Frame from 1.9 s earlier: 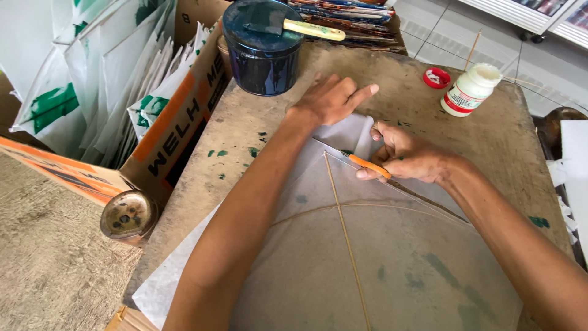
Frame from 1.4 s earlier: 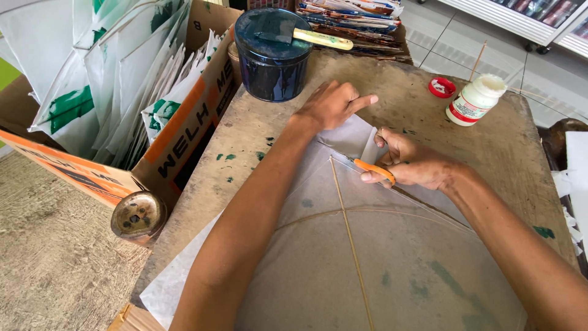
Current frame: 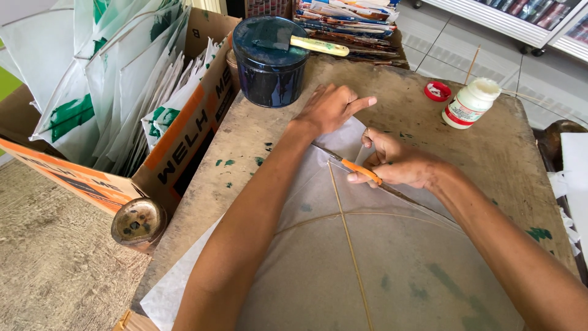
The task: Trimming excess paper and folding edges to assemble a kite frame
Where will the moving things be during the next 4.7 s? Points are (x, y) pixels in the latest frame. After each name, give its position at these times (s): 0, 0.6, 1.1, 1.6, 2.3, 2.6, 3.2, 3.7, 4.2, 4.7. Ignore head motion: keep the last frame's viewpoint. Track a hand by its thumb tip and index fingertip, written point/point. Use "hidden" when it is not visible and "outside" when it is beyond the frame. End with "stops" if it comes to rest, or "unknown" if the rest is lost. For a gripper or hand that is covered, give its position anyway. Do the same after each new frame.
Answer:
orange-handled scissors: (346, 164) (345, 163) (341, 160) (338, 158) (335, 156) (333, 154) (427, 180) (493, 146) (559, 148) outside
white paper offcut: (351, 140) (351, 137) (348, 136) (347, 133) (347, 129) (351, 123) (393, 140) (444, 157) (475, 181) (506, 186)
left hand: (373, 100)/(344, 119) (369, 97)/(345, 116) (369, 95)/(344, 116) (370, 94)/(344, 114) (371, 88)/(345, 109) (373, 81)/(348, 104) (345, 108)/(355, 109) (434, 140)/(425, 119) (487, 143)/(489, 130) (565, 164)/(558, 152)
right hand: (351, 181)/(363, 149) (348, 180)/(362, 147) (343, 178)/(357, 146) (340, 175)/(355, 143) (335, 172)/(351, 141) (333, 171)/(348, 140) (423, 205)/(428, 176) (493, 167)/(460, 152) (564, 159)/(511, 146) outside

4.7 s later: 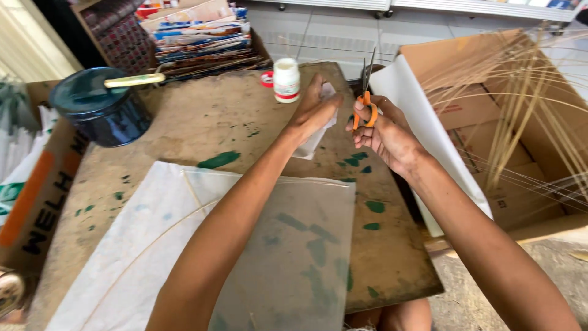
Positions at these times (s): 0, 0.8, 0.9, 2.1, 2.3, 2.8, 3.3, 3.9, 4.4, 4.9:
orange-handled scissors: (366, 97) (398, 89) (402, 87) (410, 97) (409, 102) (400, 105) (406, 105) (296, 122) (199, 163) (213, 160)
white paper offcut: (317, 131) (371, 108) (372, 108) (383, 129) (378, 135) (374, 136) hidden hidden hidden hidden
left hand: (340, 100)/(334, 93) (373, 102)/(368, 90) (375, 102)/(372, 92) (383, 120)/(371, 126) (379, 119)/(365, 128) (371, 125)/(367, 126) (384, 126)/(370, 125) (244, 151)/(245, 149) (183, 199)/(180, 193) (195, 187)/(189, 180)
right hand: (356, 102)/(358, 102) (393, 104)/(422, 82) (395, 104)/(423, 83) (404, 113)/(429, 99) (400, 121)/(427, 98) (392, 124)/(419, 101) (396, 122)/(429, 102) (295, 143)/(311, 107) (211, 181)/(207, 142) (225, 178)/(221, 141)

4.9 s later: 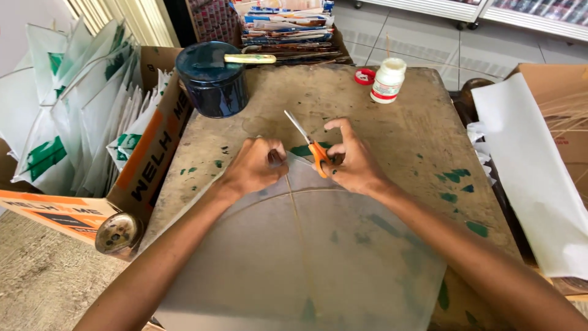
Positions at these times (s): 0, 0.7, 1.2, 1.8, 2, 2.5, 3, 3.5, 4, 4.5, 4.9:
orange-handled scissors: (313, 146) (334, 144) (340, 136) (337, 139) (333, 143) (329, 146) (335, 140) (338, 139) (353, 129) stops
white paper kite with bamboo frame: (301, 253) (274, 249) (270, 252) (249, 245) (249, 243) (251, 242) (253, 238) stops
left hand: (289, 169)/(283, 161) (310, 165)/(309, 159) (310, 165)/(310, 159) (313, 164)/(313, 158) (296, 158)/(300, 153) (279, 183)/(284, 184) (297, 183)/(299, 186) (297, 185)/(297, 190) (302, 144)/(304, 139) (310, 147)/(310, 136) (323, 166)/(326, 164)
right hand: (321, 166)/(324, 130) (344, 165)/(348, 128) (334, 158)/(353, 124) (335, 160)/(356, 126) (335, 163)/(353, 127) (336, 168)/(344, 128) (333, 163)/(353, 126) (339, 160)/(357, 126) (352, 150)/(375, 122) stops

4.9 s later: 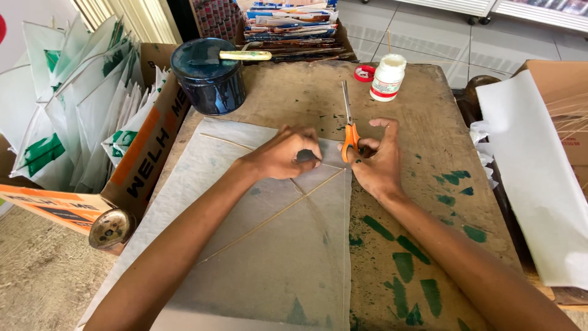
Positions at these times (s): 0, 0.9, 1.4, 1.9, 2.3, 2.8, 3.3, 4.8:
orange-handled scissors: (350, 128) (351, 126) (352, 127) (343, 130) (292, 109) (248, 102) (254, 99) (279, 98)
left hand: (318, 164)/(320, 162) (334, 172)/(334, 171) (322, 159)/(325, 158) (283, 137)/(288, 132) (240, 124)/(250, 116) (228, 118)/(237, 114) (238, 123)/(241, 120) (242, 117)/(251, 114)
right hand: (343, 148)/(371, 122) (351, 150)/(375, 121) (353, 150)/(375, 121) (343, 151)/(367, 119) (297, 128)/(307, 93) (249, 120)/(261, 86) (250, 120)/(259, 90) (273, 117)/(284, 92)

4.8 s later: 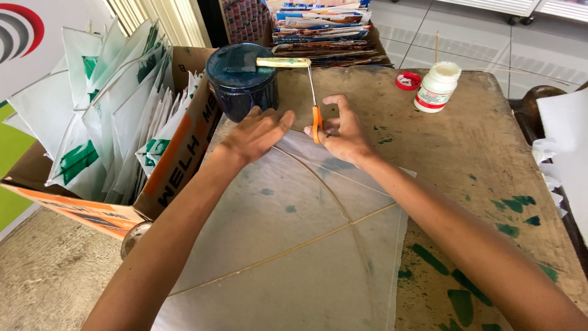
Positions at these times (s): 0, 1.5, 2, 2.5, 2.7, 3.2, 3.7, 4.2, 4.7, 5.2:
orange-handled scissors: (316, 109) (328, 103) (326, 104) (339, 102) (343, 104) (355, 109) (353, 131) (357, 132) (389, 139) (390, 144)
white paper kite with bamboo frame: (283, 252) (284, 249) (284, 250) (285, 250) (285, 250) (284, 250) (284, 250) (285, 247) (288, 236) (288, 234)
left hand: (275, 129)/(285, 126) (305, 150)/(308, 143) (308, 150)/(314, 141) (324, 155)/(331, 146) (325, 154)/(331, 148) (329, 146)/(331, 144) (336, 142)/(337, 139) (286, 122)/(289, 119) (312, 116)/(315, 116) (319, 118)/(321, 120)
right hand: (309, 130)/(322, 103) (319, 127)/(327, 92) (315, 129)/(323, 97) (325, 122)/(338, 95) (329, 125)/(343, 97) (345, 131)/(362, 99) (360, 154)/(361, 115) (358, 156)/(363, 117) (396, 163)/(395, 124) (399, 167)/(397, 130)

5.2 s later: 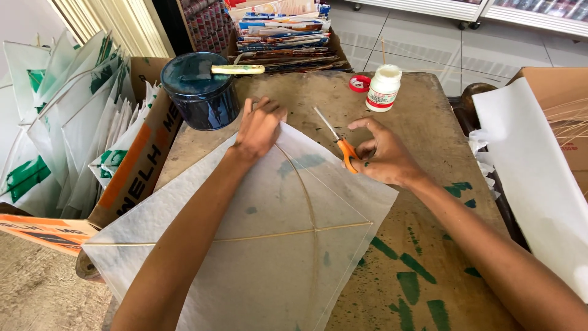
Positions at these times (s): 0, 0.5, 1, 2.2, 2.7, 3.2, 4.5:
orange-handled scissors: (342, 143) (343, 142) (344, 141) (374, 136) (405, 165) (400, 216) (420, 238)
white paper kite with bamboo frame: (255, 236) (255, 236) (253, 233) (251, 232) (244, 235) (250, 236) (251, 235)
left hand: (279, 122)/(280, 124) (288, 129)/(291, 130) (298, 137)/(303, 136) (342, 163)/(343, 153) (362, 176)/(362, 165) (359, 176)/(363, 174) (370, 178)/(364, 178)
right hand: (351, 163)/(347, 129) (351, 163)/(348, 134) (349, 161)/(348, 135) (360, 156)/(374, 133) (388, 189)/(403, 169) (398, 245)/(403, 219) (427, 266)/(424, 246)

